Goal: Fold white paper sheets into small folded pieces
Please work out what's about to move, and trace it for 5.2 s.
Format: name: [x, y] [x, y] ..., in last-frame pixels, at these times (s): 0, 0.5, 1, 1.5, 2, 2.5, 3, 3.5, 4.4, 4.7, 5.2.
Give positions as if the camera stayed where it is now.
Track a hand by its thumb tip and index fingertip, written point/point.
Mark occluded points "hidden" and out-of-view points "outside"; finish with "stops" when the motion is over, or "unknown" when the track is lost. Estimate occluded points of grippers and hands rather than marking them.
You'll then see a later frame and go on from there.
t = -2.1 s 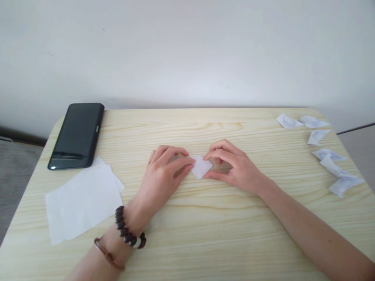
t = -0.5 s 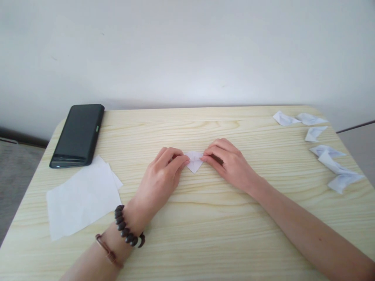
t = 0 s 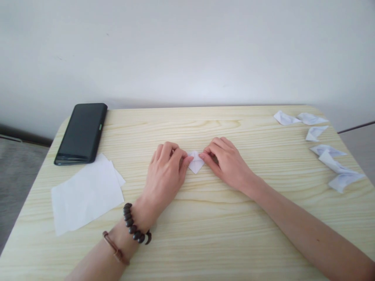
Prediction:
white folded paper boat: [196, 162] [195, 162] [194, 162] [195, 161] [194, 162] [193, 167] [196, 162] [196, 164] [196, 161] [197, 172] [198, 161]
left hand: [190, 158]/[187, 160] [188, 158]/[182, 159] [189, 157]/[186, 152] [190, 157]/[190, 152] [194, 159]/[191, 155] [194, 159]/[195, 164] [195, 159]/[195, 156] [195, 159]/[195, 157] [197, 163]/[194, 162] [199, 170]/[198, 166] [194, 162]/[195, 160]
right hand: [200, 154]/[206, 160] [198, 153]/[207, 159] [197, 157]/[208, 159] [202, 156]/[206, 154] [199, 160]/[202, 160] [199, 164]/[203, 168] [204, 160]/[207, 167] [203, 160]/[208, 169] [204, 163]/[208, 170] [202, 167]/[201, 166] [202, 169]/[202, 165]

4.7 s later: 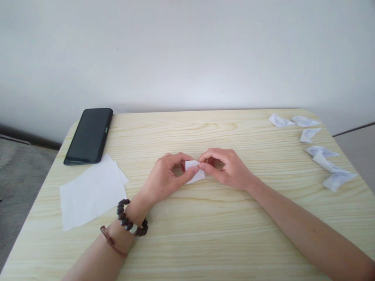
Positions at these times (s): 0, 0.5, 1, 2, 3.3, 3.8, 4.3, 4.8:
white folded paper boat: [196, 171] [196, 161] [197, 159] [195, 157] [195, 159] [198, 160] [196, 158] [196, 161]
left hand: [198, 169]/[197, 166] [193, 162]/[194, 160] [194, 161]/[191, 159] [191, 164]/[193, 162] [191, 161]/[186, 160] [191, 162]/[195, 159] [191, 162]/[195, 157] [192, 164]/[196, 162]
right hand: [200, 166]/[200, 166] [200, 169]/[201, 164] [202, 162]/[202, 161] [199, 163]/[198, 162] [201, 156]/[204, 159] [204, 158]/[206, 159] [201, 163]/[198, 160] [203, 164]/[199, 164]

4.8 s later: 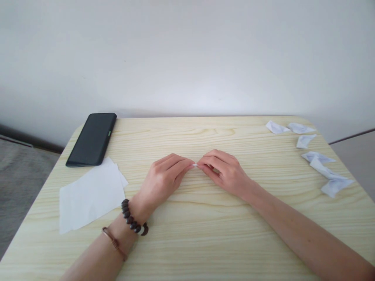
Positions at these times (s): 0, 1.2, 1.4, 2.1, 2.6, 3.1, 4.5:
left hand: [191, 168]/[195, 166] [197, 167]/[197, 172] [200, 176]/[196, 169] [193, 159]/[195, 168] [195, 163]/[196, 169] [200, 169]/[196, 167] [192, 167]/[188, 174]
right hand: [202, 167]/[198, 168] [201, 168]/[211, 177] [200, 171]/[214, 179] [203, 170]/[211, 180] [202, 171]/[217, 179] [203, 170]/[209, 177] [200, 169]/[206, 176]

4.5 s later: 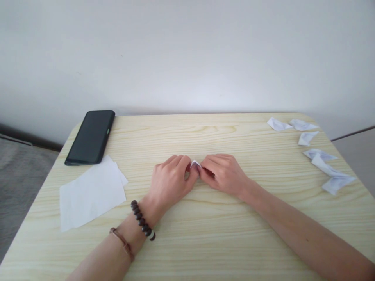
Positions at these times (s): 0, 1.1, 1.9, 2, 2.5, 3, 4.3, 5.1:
white folded paper boat: [195, 164] [195, 164] [195, 162] [195, 162] [197, 164] [198, 165] [197, 163] [199, 171]
left hand: [192, 165]/[188, 172] [188, 166]/[188, 167] [201, 166]/[197, 161] [201, 167]/[196, 160] [196, 162]/[198, 167] [198, 165]/[197, 161] [196, 167]/[196, 165] [198, 167]/[198, 170]

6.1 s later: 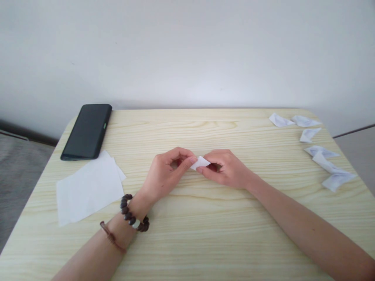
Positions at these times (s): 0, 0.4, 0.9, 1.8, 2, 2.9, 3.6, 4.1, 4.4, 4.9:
white folded paper boat: [200, 162] [199, 159] [199, 168] [196, 148] [194, 150] [197, 157] [194, 155] [194, 160] stops
left hand: [197, 159]/[195, 161] [198, 162]/[197, 160] [200, 167]/[200, 165] [181, 144]/[180, 147] [193, 158]/[186, 147] [195, 162]/[192, 162] [189, 151]/[192, 150] [195, 161]/[195, 163] [193, 160]/[188, 162] [193, 164]/[190, 165]
right hand: [200, 170]/[212, 174] [199, 169]/[206, 175] [202, 165]/[203, 167] [213, 148]/[215, 147] [211, 150]/[212, 149] [202, 162]/[207, 161] [203, 155]/[205, 155] [199, 162]/[198, 161] [198, 160]/[198, 161] [197, 165]/[197, 161]

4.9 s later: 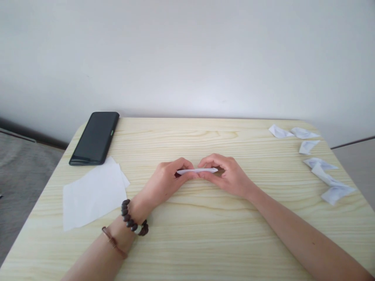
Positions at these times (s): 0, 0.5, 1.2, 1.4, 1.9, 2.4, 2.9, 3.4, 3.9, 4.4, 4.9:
white folded paper boat: [197, 170] [197, 169] [200, 167] [198, 166] [196, 167] [197, 162] [195, 163] [198, 167] [199, 168] [200, 163] [198, 164]
left hand: [196, 173]/[192, 173] [192, 168]/[195, 164] [194, 169]/[197, 167] [195, 170]/[196, 168] [195, 168]/[194, 169] [191, 162]/[189, 161] [194, 169]/[195, 161] [196, 171]/[196, 169] [191, 168]/[195, 169] [192, 168]/[194, 165] [188, 166]/[193, 167]
right hand: [199, 174]/[199, 170] [200, 173]/[198, 169] [201, 171]/[197, 167] [202, 169]/[198, 168] [202, 171]/[201, 169] [206, 161]/[202, 160] [207, 169]/[202, 157] [204, 169]/[204, 170] [204, 170]/[204, 170] [204, 168]/[202, 166] [207, 168]/[203, 170]

